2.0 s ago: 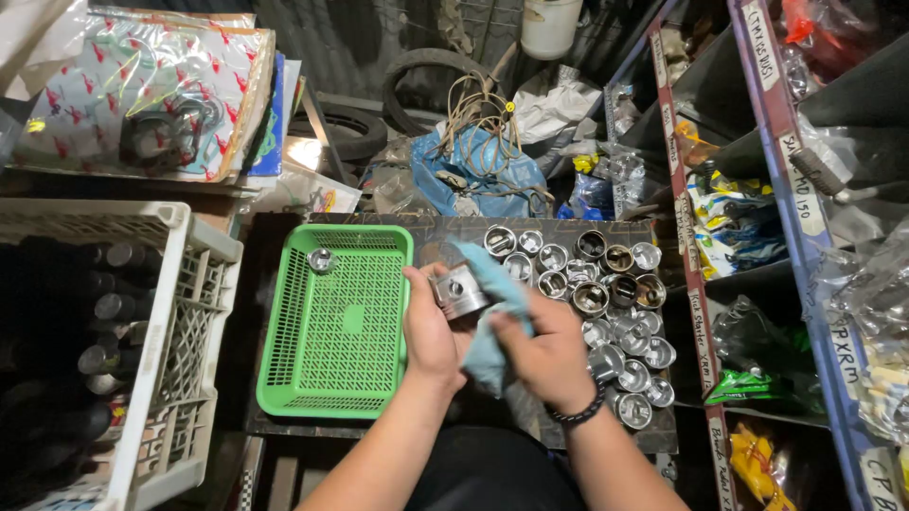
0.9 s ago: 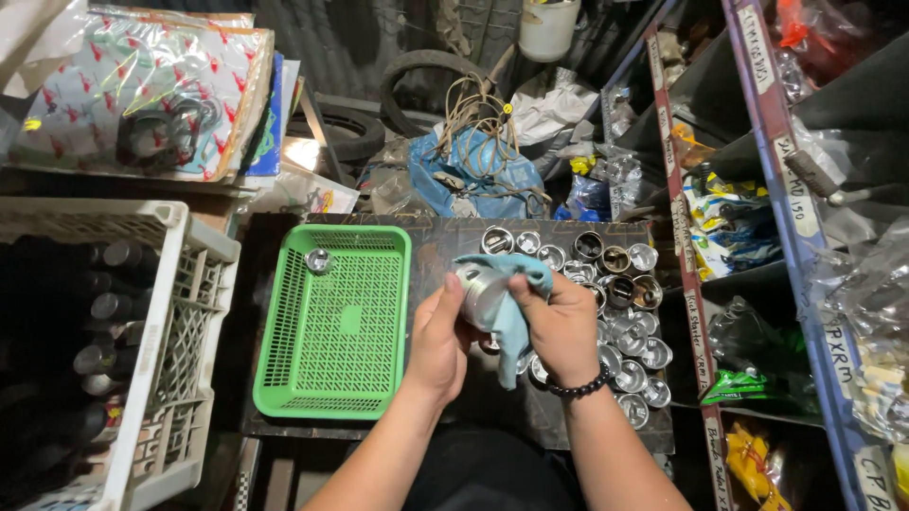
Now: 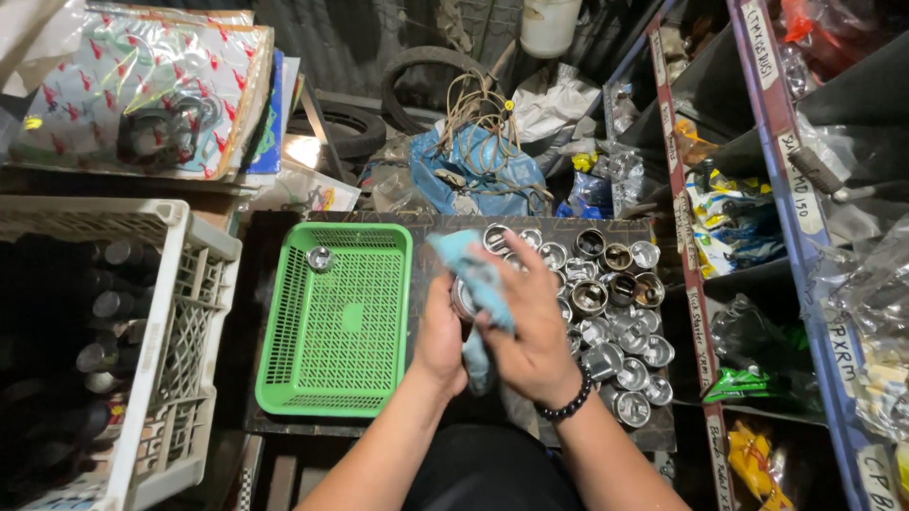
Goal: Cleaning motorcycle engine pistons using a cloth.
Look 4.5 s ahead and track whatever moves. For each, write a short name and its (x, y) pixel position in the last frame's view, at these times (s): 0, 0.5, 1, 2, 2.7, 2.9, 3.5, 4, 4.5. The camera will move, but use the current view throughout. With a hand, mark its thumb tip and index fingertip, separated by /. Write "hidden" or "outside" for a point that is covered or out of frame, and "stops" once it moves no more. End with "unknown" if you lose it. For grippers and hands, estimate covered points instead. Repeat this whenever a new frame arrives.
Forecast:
silver metal piston: (466, 298) (481, 301) (495, 303) (472, 296) (466, 290) (468, 295) (475, 313) (470, 306) (478, 309)
light blue cloth: (479, 291) (489, 319) (506, 289) (503, 316) (496, 314) (477, 323) (472, 291) (504, 308) (476, 307)
left hand: (452, 274)/(480, 289) (468, 268)/(502, 276) (454, 263)/(494, 269) (457, 257)/(493, 288) (459, 266)/(494, 276) (522, 295)/(499, 280) (453, 263)/(486, 279) (460, 272)/(490, 302) (466, 265)/(498, 296)
right hand: (474, 317)/(459, 277) (530, 287)/(477, 286) (539, 298)/(496, 297) (561, 265)/(493, 265) (550, 272)/(485, 273) (525, 298)/(468, 291) (517, 300)/(478, 272) (573, 280)/(505, 313) (537, 305)/(466, 318)

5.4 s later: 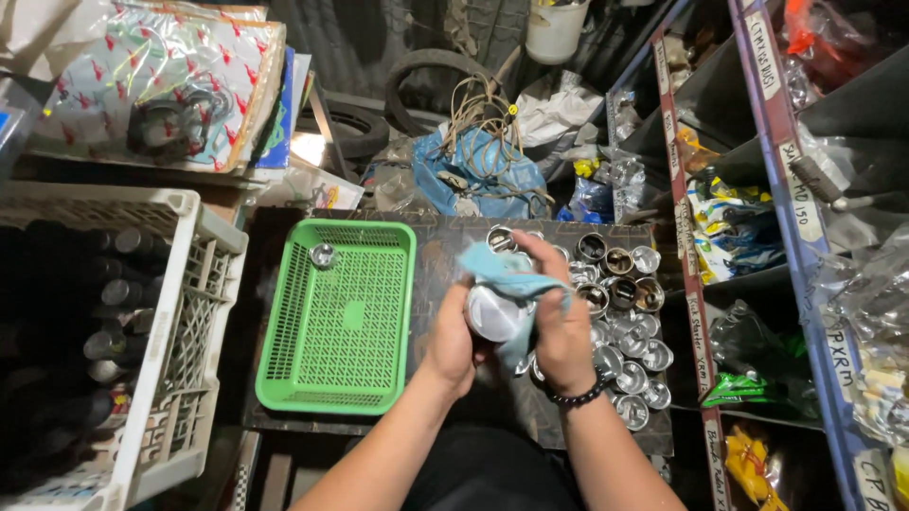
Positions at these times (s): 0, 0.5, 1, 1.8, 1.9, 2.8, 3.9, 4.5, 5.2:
silver metal piston: (494, 311) (484, 307) (474, 304) (488, 307) (484, 311) (475, 297) (462, 287) (481, 282) (472, 289)
light blue cloth: (514, 285) (483, 332) (508, 312) (534, 305) (522, 302) (502, 296) (494, 294) (512, 293) (505, 300)
left hand: (474, 280)/(487, 307) (463, 265)/(495, 299) (458, 270)/(490, 290) (462, 280)/(496, 258) (460, 282)/(489, 269) (453, 279)/(484, 272) (436, 267)/(468, 256) (457, 269)/(480, 247) (438, 270)/(481, 266)
right hand: (563, 294)/(500, 266) (540, 327)/(475, 342) (574, 299)/(503, 321) (615, 294)/(530, 276) (585, 302)/(515, 270) (500, 312)/(493, 264) (490, 327)/(483, 277) (511, 301)/(510, 250) (501, 324)/(494, 271)

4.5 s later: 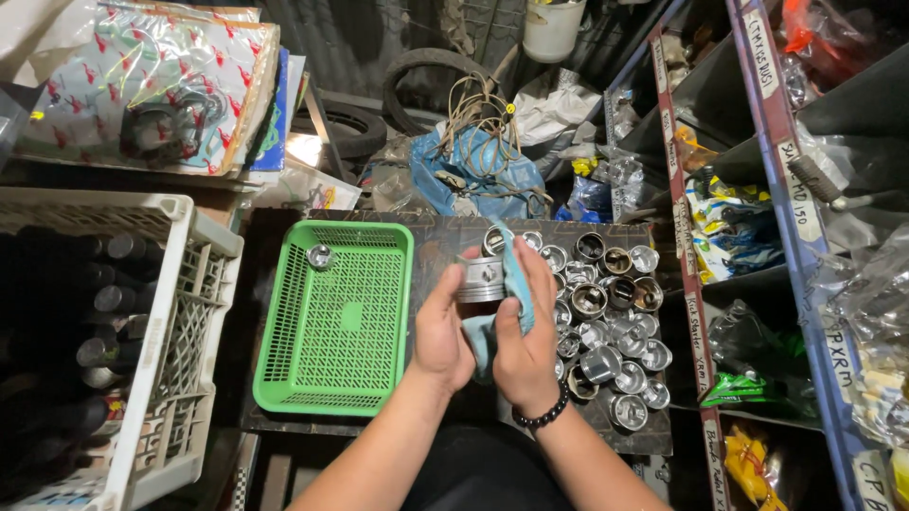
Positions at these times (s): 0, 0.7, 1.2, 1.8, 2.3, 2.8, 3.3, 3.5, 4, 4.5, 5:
silver metal piston: (480, 280) (471, 287) (482, 291) (502, 279) (484, 287) (503, 283) (496, 280) (500, 286) (495, 283) (491, 277) (492, 276)
light blue cloth: (511, 291) (504, 298) (514, 294) (538, 281) (522, 291) (539, 282) (536, 293) (534, 288) (525, 280) (530, 288) (531, 288)
left hand: (456, 267)/(479, 245) (437, 268)/(480, 264) (449, 265)/(484, 270) (526, 298)/(496, 251) (510, 288)/(478, 254) (537, 314)/(495, 254) (532, 309)/(484, 249) (535, 314)/(491, 253) (524, 309)/(483, 253) (523, 299)/(478, 247) (524, 298)/(481, 251)
right hand: (510, 299)/(509, 248) (500, 322)/(493, 269) (526, 306)/(510, 255) (543, 310)/(533, 253) (536, 295)/(520, 264) (539, 293)/(517, 275) (542, 311)/(517, 276) (541, 307)/(513, 290) (538, 301)/(506, 266) (539, 317)/(525, 266) (533, 321)/(527, 269)

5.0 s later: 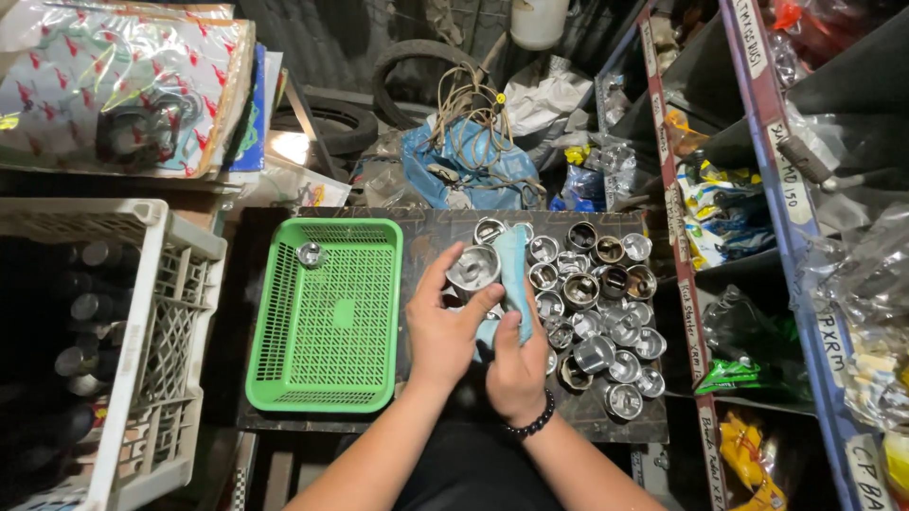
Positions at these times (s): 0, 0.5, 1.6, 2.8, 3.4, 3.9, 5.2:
silver metal piston: (473, 270) (479, 280) (496, 283) (492, 291) (479, 288) (496, 296) (474, 282)
left hand: (506, 290)/(463, 244) (509, 302)/(465, 252) (529, 314)/(486, 249) (521, 320)/(482, 257) (513, 314)/(468, 253) (524, 327)/(487, 263) (506, 308)/(460, 249)
right hand: (514, 313)/(508, 262) (526, 305)/(501, 264) (545, 291)/(498, 286) (532, 305)/(497, 272) (530, 307)/(495, 335) (541, 290)/(487, 319) (515, 302)/(470, 289)

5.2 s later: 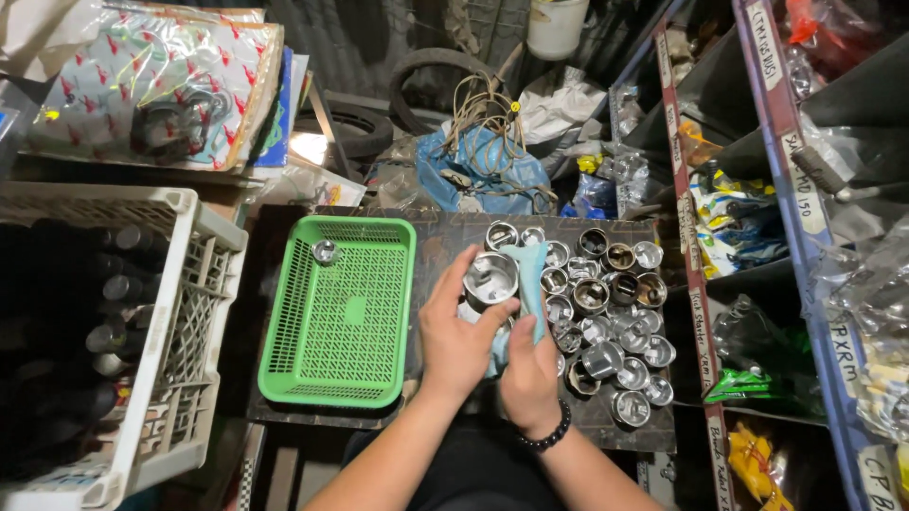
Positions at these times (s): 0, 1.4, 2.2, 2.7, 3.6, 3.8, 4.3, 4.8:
silver metal piston: (490, 280) (495, 278) (486, 274) (507, 294) (503, 287) (507, 291) (499, 292) (481, 288)
light blue cloth: (527, 284) (525, 277) (510, 352) (521, 348) (515, 345) (520, 342) (512, 342) (508, 349)
left hand: (520, 307)/(477, 247) (524, 305)/(483, 246) (516, 303)/(474, 252) (529, 327)/(498, 271) (526, 321)/(493, 262) (530, 325)/(496, 266) (525, 326)/(493, 270) (513, 318)/(472, 263)
right hand: (531, 301)/(485, 286) (544, 301)/(499, 316) (553, 299)/(514, 279) (565, 295)/(527, 280) (562, 296)/(529, 292) (568, 289)/(535, 287) (560, 290)/(524, 291) (546, 301)/(516, 311)

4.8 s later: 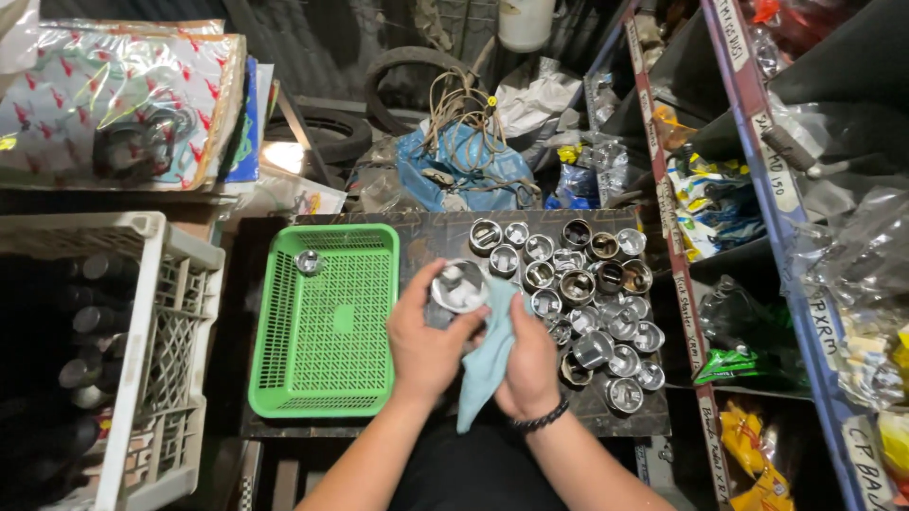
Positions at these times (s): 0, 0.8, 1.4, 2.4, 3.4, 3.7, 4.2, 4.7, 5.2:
silver metal piston: (457, 290) (480, 285) (473, 280) (469, 283) (475, 291) (448, 283) (442, 293) (423, 290) (428, 298)
light blue cloth: (489, 348) (502, 324) (494, 327) (499, 329) (495, 289) (482, 303) (488, 283) (476, 288) (470, 299)
left hand: (491, 316)/(445, 265) (508, 317)/(469, 257) (501, 308)/(462, 253) (494, 314)/(459, 258) (502, 325)/(453, 257) (480, 298)/(423, 251) (473, 302)/(457, 271) (443, 283)/(433, 258) (440, 284)/(441, 266)
right hand: (523, 297)/(494, 309) (537, 276)/(508, 264) (532, 277)/(506, 271) (533, 274)/(501, 282) (514, 255)/(481, 273) (508, 303)/(469, 330) (522, 278)/(473, 282) (507, 299)/(461, 278) (496, 296)/(463, 270)

